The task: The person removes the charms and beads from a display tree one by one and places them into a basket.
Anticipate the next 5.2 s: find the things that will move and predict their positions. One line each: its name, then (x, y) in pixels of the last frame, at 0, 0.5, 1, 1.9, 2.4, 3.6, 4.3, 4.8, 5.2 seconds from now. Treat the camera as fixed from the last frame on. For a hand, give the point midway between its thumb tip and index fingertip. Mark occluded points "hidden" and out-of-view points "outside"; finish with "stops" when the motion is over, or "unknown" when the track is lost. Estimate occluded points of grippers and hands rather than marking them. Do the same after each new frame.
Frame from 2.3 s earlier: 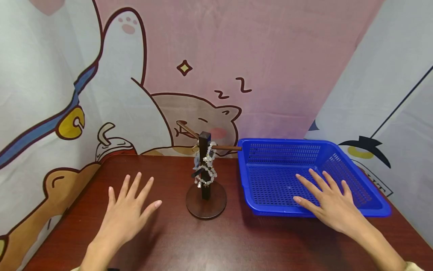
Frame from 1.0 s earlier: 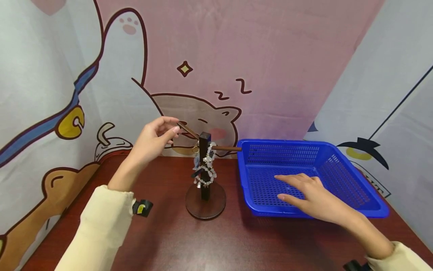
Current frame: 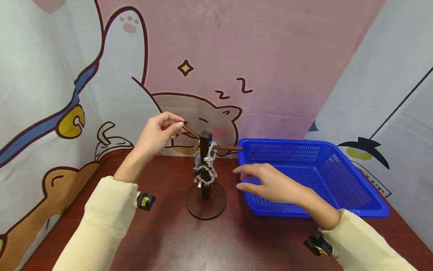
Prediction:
pale bead bracelet with pink charm: (205, 176) (205, 176) (205, 176) (204, 176) (204, 177) (201, 179) (196, 182) (198, 194) (209, 190)
right hand: (240, 180) (222, 181) (219, 178) (215, 178) (216, 179) (213, 181) (207, 183) (210, 187) (222, 184)

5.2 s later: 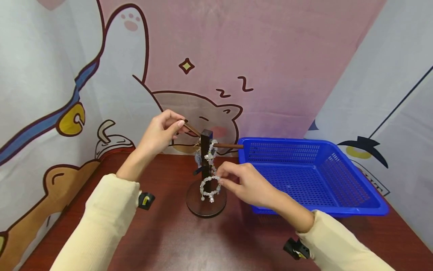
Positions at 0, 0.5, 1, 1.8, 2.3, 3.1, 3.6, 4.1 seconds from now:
pale bead bracelet with pink charm: (210, 187) (235, 181) (257, 183) (270, 193) (263, 197) stops
right hand: (223, 182) (249, 177) (271, 179) (284, 192) (284, 194) (279, 181) (267, 175) (253, 173)

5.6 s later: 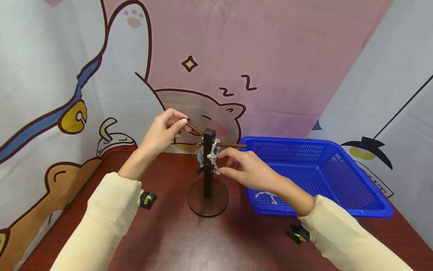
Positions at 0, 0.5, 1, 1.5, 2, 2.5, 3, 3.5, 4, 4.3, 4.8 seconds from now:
clear bead bracelet with white charm: (214, 151) (214, 151) (213, 150) (212, 150) (212, 150) (212, 150) (213, 151) (216, 152) (219, 153) (221, 153) (225, 153)
right hand: (223, 167) (219, 164) (216, 163) (215, 163) (214, 163) (215, 163) (218, 163) (223, 166) (228, 168) (231, 168) (235, 168)

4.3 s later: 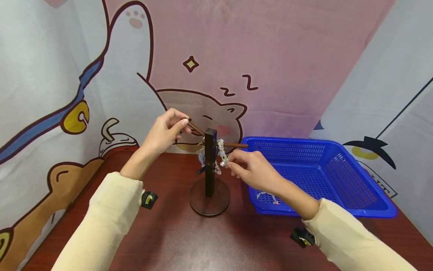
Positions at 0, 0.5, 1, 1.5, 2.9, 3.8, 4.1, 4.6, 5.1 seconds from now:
clear bead bracelet with white charm: (223, 153) (227, 152) (232, 152) (236, 153) (248, 151) (261, 166) (269, 173) (277, 187) (280, 192)
right hand: (232, 168) (236, 168) (243, 167) (247, 166) (262, 163) (275, 164) (282, 171) (290, 185) (293, 192)

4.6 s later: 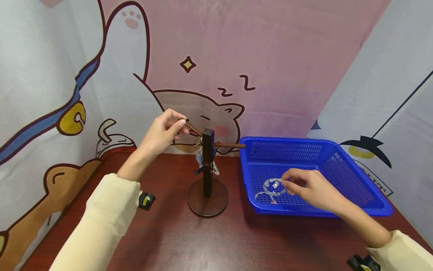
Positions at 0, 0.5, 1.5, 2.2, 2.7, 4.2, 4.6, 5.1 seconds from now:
clear bead bracelet with white charm: (274, 187) (277, 193) (268, 194) stops
left hand: (189, 121) (189, 121) (189, 121) (189, 121) (190, 121) (196, 152) (205, 174) (206, 173)
right hand: (287, 185) (290, 191) (276, 177) (254, 162) (246, 151) stops

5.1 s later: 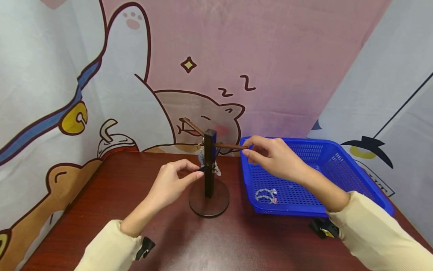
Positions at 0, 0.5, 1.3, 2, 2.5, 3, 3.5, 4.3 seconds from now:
left hand: (206, 173) (198, 169) (194, 160) stops
right hand: (248, 153) (250, 163) (238, 185) (225, 189) (221, 185) (220, 185) (224, 185) (231, 177)

